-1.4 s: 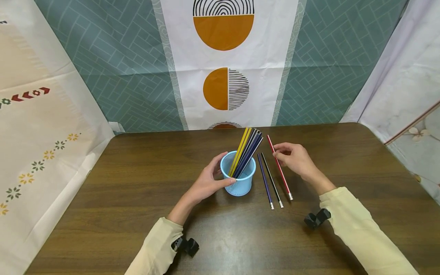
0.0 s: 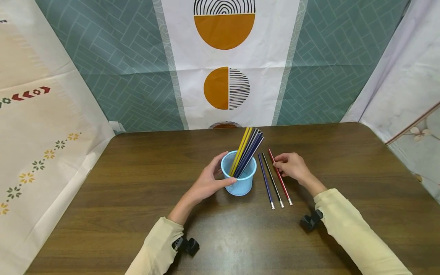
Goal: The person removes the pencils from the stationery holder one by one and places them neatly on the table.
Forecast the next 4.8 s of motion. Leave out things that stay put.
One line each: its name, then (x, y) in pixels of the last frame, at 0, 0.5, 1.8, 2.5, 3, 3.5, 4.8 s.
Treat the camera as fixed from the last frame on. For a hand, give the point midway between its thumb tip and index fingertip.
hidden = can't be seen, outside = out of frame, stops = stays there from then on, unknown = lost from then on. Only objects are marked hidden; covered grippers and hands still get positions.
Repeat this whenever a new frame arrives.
right hand: (272, 163) (273, 163) (272, 164) (273, 162) (268, 157) (259, 154) (254, 157)

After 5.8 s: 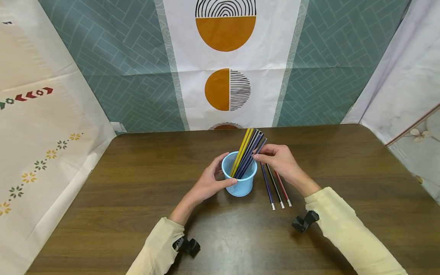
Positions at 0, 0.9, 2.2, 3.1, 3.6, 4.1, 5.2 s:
dark striped pencil: (254, 158) (255, 155) (258, 149) (260, 145) (262, 142) (264, 137) (271, 135)
right hand: (252, 155) (254, 149) (257, 142) (260, 137) (262, 134) (264, 130) (271, 121)

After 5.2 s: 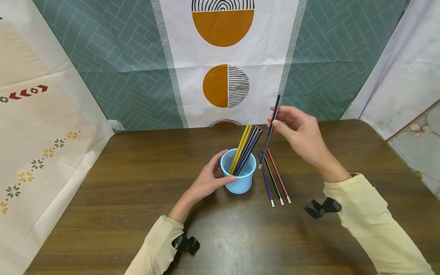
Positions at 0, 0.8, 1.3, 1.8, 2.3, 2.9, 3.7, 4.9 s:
dark striped pencil: (270, 131) (272, 143) (275, 149) (277, 152) (279, 156) (283, 162) (287, 169) (287, 176)
right hand: (269, 117) (272, 128) (272, 131) (274, 135) (274, 138) (277, 144) (280, 152) (279, 160)

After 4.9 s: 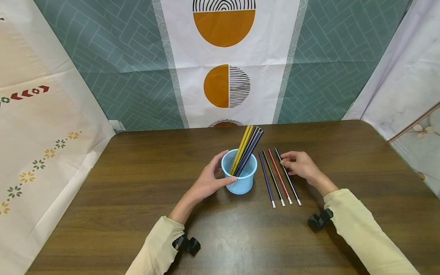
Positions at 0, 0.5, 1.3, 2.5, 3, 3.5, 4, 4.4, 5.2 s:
right hand: (280, 160) (280, 161) (280, 161) (280, 160) (276, 154) (264, 153) (256, 149) (253, 151) (253, 152)

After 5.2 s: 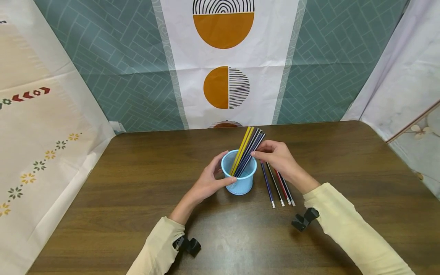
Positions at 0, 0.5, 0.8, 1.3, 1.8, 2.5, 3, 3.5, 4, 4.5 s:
dark blue pencil: (252, 156) (254, 154) (254, 155) (254, 154) (256, 149) (259, 145) (261, 140) (265, 133) (266, 130) (268, 133)
right hand: (252, 153) (255, 152) (255, 151) (253, 151) (256, 146) (259, 139) (260, 135) (263, 127) (264, 124) (266, 124)

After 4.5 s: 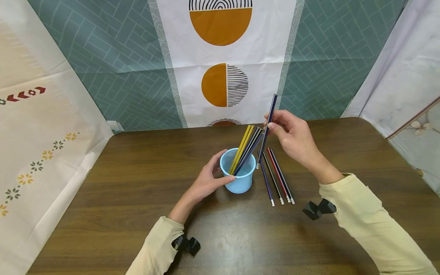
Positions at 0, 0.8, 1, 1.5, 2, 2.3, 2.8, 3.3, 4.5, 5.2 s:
dark blue pencil: (267, 131) (271, 139) (273, 144) (279, 151) (282, 155) (284, 158) (287, 163) (289, 169) (289, 174) (288, 175)
right hand: (265, 122) (267, 128) (269, 130) (274, 135) (276, 139) (277, 142) (280, 148) (282, 154) (282, 160) (282, 160)

